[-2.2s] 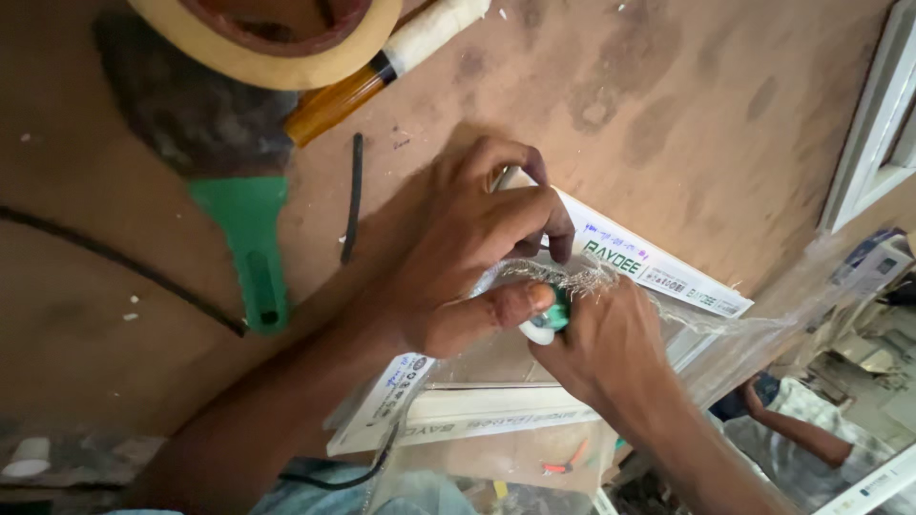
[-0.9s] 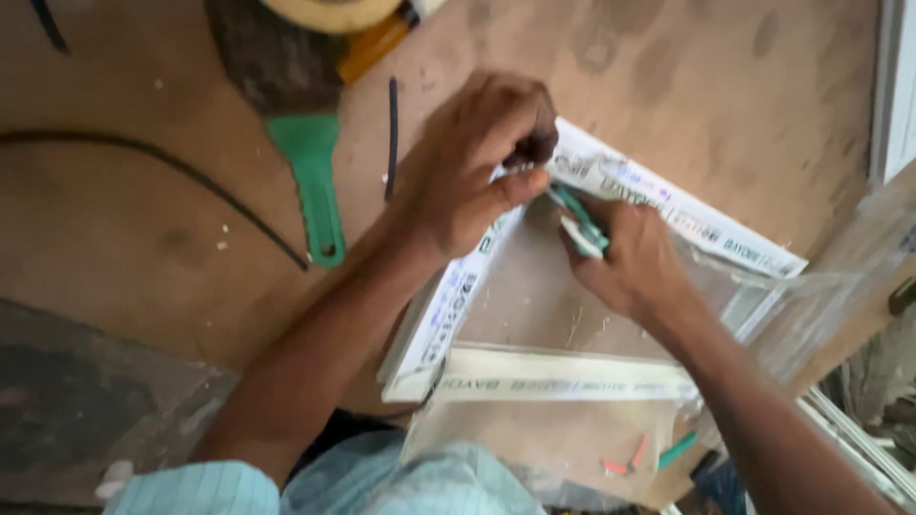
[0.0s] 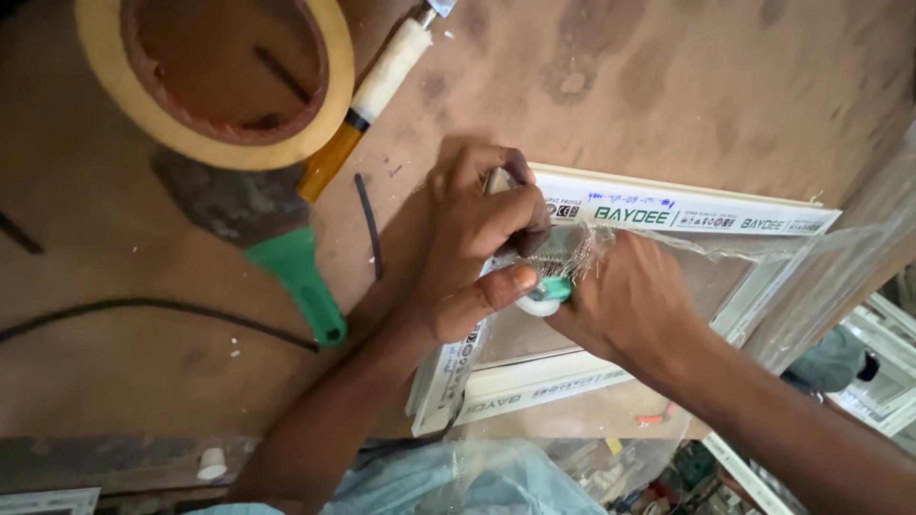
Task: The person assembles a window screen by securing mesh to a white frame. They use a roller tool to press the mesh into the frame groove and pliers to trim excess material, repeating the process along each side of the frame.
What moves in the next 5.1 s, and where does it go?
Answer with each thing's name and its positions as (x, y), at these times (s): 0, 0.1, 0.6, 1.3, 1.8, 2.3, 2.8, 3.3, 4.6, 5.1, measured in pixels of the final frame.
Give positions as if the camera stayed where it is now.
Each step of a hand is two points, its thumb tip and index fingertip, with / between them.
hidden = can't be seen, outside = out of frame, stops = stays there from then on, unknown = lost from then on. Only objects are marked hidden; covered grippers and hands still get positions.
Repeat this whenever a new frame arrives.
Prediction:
white window frame with mesh: (608, 293) (607, 289) (613, 306) (610, 316) (597, 312) (608, 307) (611, 335) (618, 332) (646, 348) (580, 317)
green spline roller: (552, 288) (550, 285) (560, 320) (565, 348) (541, 334) (547, 317) (567, 372) (584, 372) (778, 489) (651, 444)
short black rubber spline piece: (441, 433) (441, 433) (441, 433) (441, 433) (441, 433) (441, 433) (441, 433) (441, 433) (441, 433) (394, 408)
left hand: (532, 275)/(529, 244) (537, 272)/(530, 237) (527, 295)/(527, 249) (524, 311)/(508, 263) (531, 314)/(516, 264) (541, 321)/(525, 272) (550, 356)/(521, 293) (506, 371)/(490, 304) (487, 423)/(477, 395) (399, 405)/(355, 373)
right hand: (536, 295)/(565, 257) (537, 296)/(564, 265) (543, 298)/(574, 275) (565, 310)/(573, 293) (536, 308)/(566, 280) (530, 319)/(575, 308) (542, 324)/(555, 297) (562, 319)/(576, 293) (732, 412)/(712, 427) (627, 413)/(629, 410)

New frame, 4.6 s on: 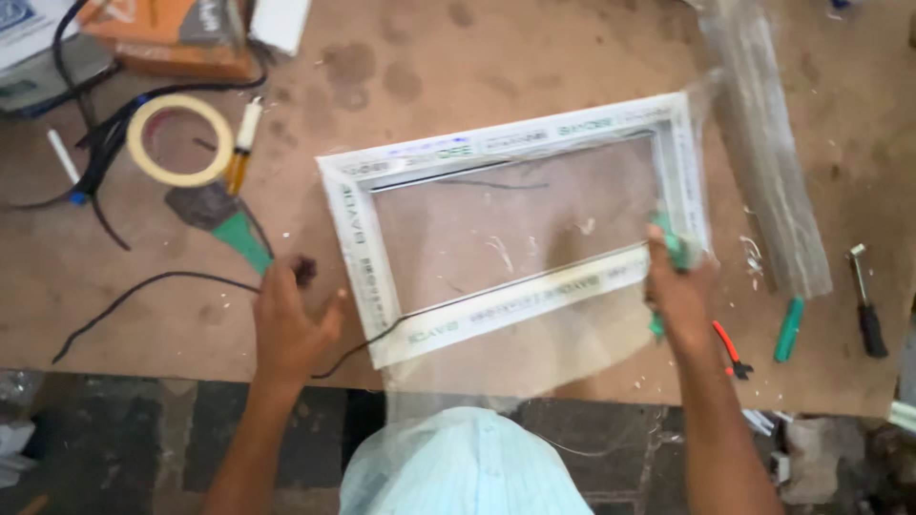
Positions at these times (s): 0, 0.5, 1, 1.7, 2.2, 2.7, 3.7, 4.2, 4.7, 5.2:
white window frame with mesh: (518, 223) (485, 242) (507, 212) stops
green spline roller: (670, 255) (730, 372) (733, 303) (722, 312) stops
red-handled pliers: (730, 358) (730, 358) (730, 358) (730, 358) (730, 358) (722, 376) (707, 417) (779, 468) (698, 497) (678, 493)
short black rubber spline piece: (351, 353) (348, 357) (332, 306) (335, 306) (321, 310) (324, 308) (339, 313) (349, 314) (324, 336) (324, 336)
white plastic shaving: hidden hidden hidden (696, 392) (696, 392) (696, 392) (690, 410) (748, 426) (599, 390) (585, 361)
left hand: (344, 293)/(304, 258) (351, 353)/(313, 336) (343, 290)/(321, 289) (354, 317)/(326, 281) (334, 317)/(314, 309) (336, 312)/(317, 304) (340, 314)/(322, 312) (360, 311)/(340, 310) (535, 379)/(529, 344) (591, 424)/(577, 372)
right hand: (654, 238)/(656, 267) (706, 361)/(710, 358) (723, 305)/(755, 316) (736, 343)/(762, 350) (763, 333)/(795, 348) (697, 377)/(721, 371) (705, 385)/(722, 388) (775, 425)/(809, 418) (669, 388)/(718, 332) (642, 385)/(673, 333)

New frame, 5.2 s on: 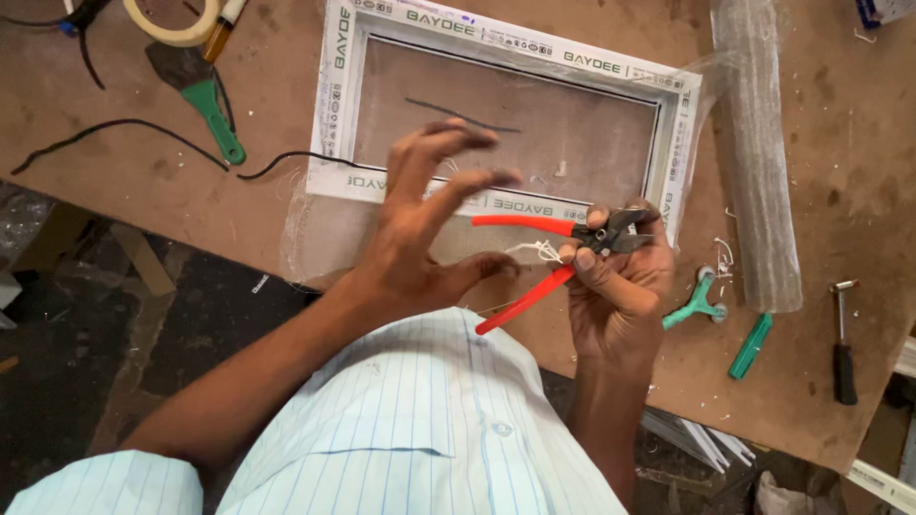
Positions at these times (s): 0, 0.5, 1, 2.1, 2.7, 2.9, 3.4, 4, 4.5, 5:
white window frame with mesh: (508, 122) (508, 122) (508, 122) (508, 122) (483, 94) (478, 82) (473, 83) (478, 88) (478, 90) (486, 90)
red-handled pliers: (565, 249) (543, 245) (520, 285) (459, 253) (361, 109) (333, 107) (326, 93) (320, 91) stops
short black rubber spline piece: (291, 154) (291, 154) (291, 154) (249, 201) (246, 197) (232, 188) (233, 175) (230, 174) stops
white plastic shaving: (537, 250) hidden hidden (247, 173) stops
left hand: (516, 266)/(509, 181) (510, 232)/(504, 217) (250, 183)/(220, 137) (336, 166)/(326, 160) (335, 158)/(319, 156) (329, 160)/(315, 155) (328, 158)/(315, 152) (327, 156)/(311, 150) (322, 147)/(308, 149) (323, 156)/(308, 148)
right hand: (583, 254)/(628, 210) (565, 245)/(611, 204) (592, 258)/(583, 216) (509, 238)/(492, 249) (406, 145)/(427, 157) (394, 159)/(410, 166) (398, 159)/(410, 166) (390, 159)/(407, 165) (388, 160)/(408, 165) (389, 160)/(417, 160)

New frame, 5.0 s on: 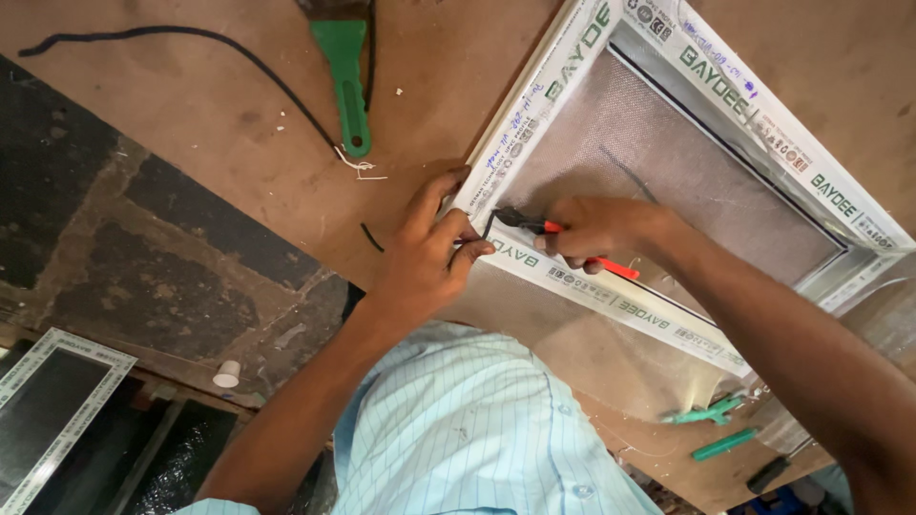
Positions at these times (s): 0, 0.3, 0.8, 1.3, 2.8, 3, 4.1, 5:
white window frame with mesh: (670, 193) (668, 195) (667, 196) (666, 200) (681, 222) (681, 222) (641, 243) (717, 223)
red-handled pliers: (558, 236) (558, 236) (557, 246) (561, 254) (732, 433) (677, 463) (661, 455) (661, 455)
short black rubber spline piece: (375, 242) (375, 242) (370, 237) (371, 241) (438, 195) (466, 217) (387, 222) (448, 217)
left hand: (489, 248)/(475, 228) (488, 248)/(473, 229) (472, 222)/(457, 214) (473, 230)/(459, 225) (427, 188)/(424, 190) (453, 210)/(435, 207) (408, 213)/(403, 208) (453, 222)/(433, 230)
right hand: (539, 246)/(568, 257) (537, 249)/(567, 260) (526, 266)/(564, 272) (524, 250)/(571, 278) (710, 389)/(693, 398) (692, 425)/(678, 427) (687, 356)/(714, 372) (774, 293)/(775, 284)

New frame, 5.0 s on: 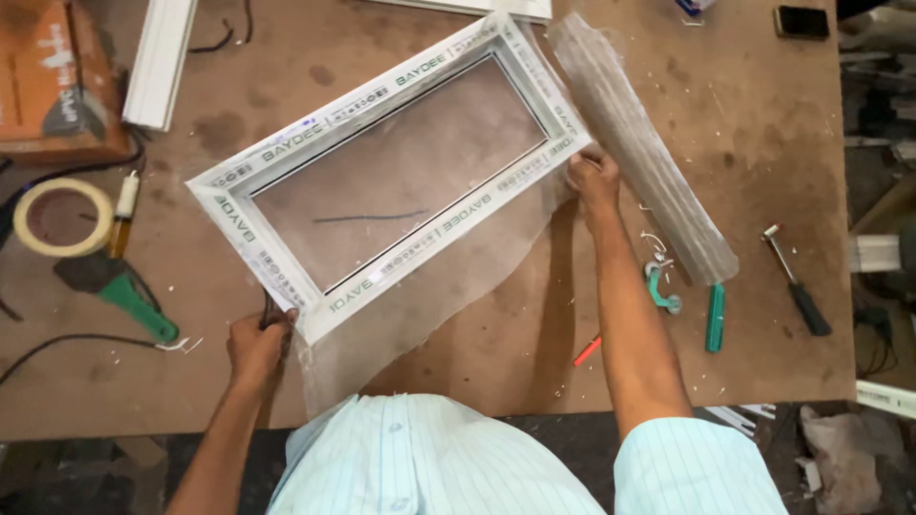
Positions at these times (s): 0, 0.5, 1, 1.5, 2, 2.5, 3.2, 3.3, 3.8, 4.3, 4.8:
white window frame with mesh: (398, 175) (402, 173) (561, 195) (561, 195) (453, 212) (414, 196) (391, 191) (389, 191) (387, 195) (386, 200) (380, 200)
green spline roller: (657, 290) (657, 290) (657, 290) (672, 283) (692, 309) (690, 296) (360, 286) (356, 283) (354, 279) (327, 292) (340, 280)
short black rubber spline piece: (266, 312) (258, 323) (304, 311) (209, 369) (178, 334) stops
left hand: (295, 316)/(292, 331) (276, 317)/(275, 329) (297, 309)/(307, 332) (188, 292)/(200, 302) (319, 270)/(226, 264) (349, 284)/(286, 269) (349, 284)/(285, 272) (348, 283)/(287, 272) (319, 283)/(302, 274) (321, 288)/(319, 286) (318, 289)/(321, 286)
right hand: (574, 162)/(580, 156) (664, 286)/(689, 279) (680, 296)/(706, 293) (659, 277)/(689, 280) (689, 277)/(701, 274) (720, 246)/(725, 237) (383, 273)/(386, 246) (383, 272)/(385, 244) (380, 280)/(385, 237) (370, 292)/(366, 248) (375, 283)/(381, 236)

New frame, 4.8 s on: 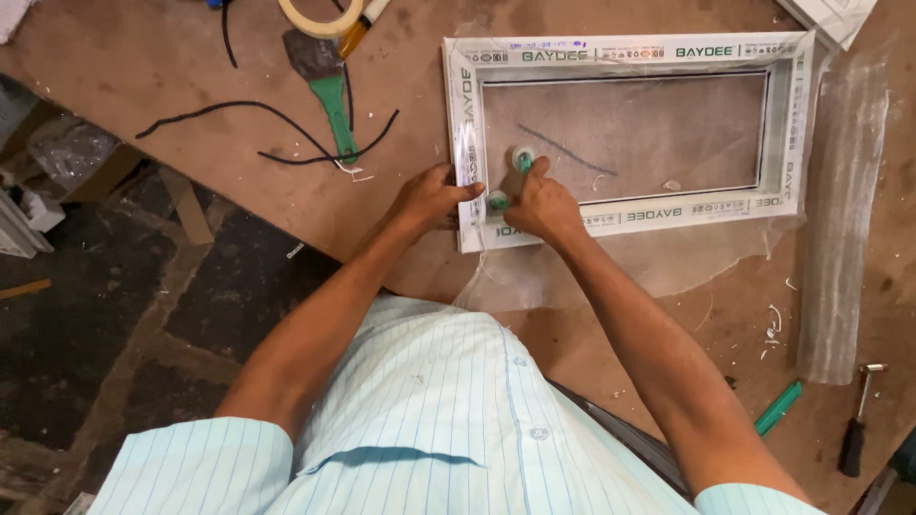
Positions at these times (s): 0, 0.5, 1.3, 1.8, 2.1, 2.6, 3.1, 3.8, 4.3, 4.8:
white window frame with mesh: (624, 139) (622, 143) (628, 131) (635, 113) (638, 86) (640, 122) (641, 181) (672, 206) (682, 178) (689, 183)
green spline roller: (515, 193) (515, 187) (513, 117) (510, 58) (506, 19) (586, 91) (610, 260) (580, 296) (571, 250) (569, 234)
left hand: (478, 188)/(472, 185) (479, 182)/(472, 185) (480, 191)/(472, 181) (480, 186)/(470, 168) (479, 163)/(457, 146) (486, 212)/(465, 201) (514, 299)/(502, 288) (500, 197)/(491, 168) (506, 199)/(502, 170) (502, 208)/(495, 186)
right hand: (511, 210)/(543, 169) (508, 203)/(543, 166) (497, 136)/(543, 99) (500, 74)/(555, 32) (490, 48)/(540, 7) (570, 94)/(609, 61) (600, 264)/(617, 243) (574, 313)/(585, 288) (561, 268)/(568, 246) (551, 239)/(557, 236)

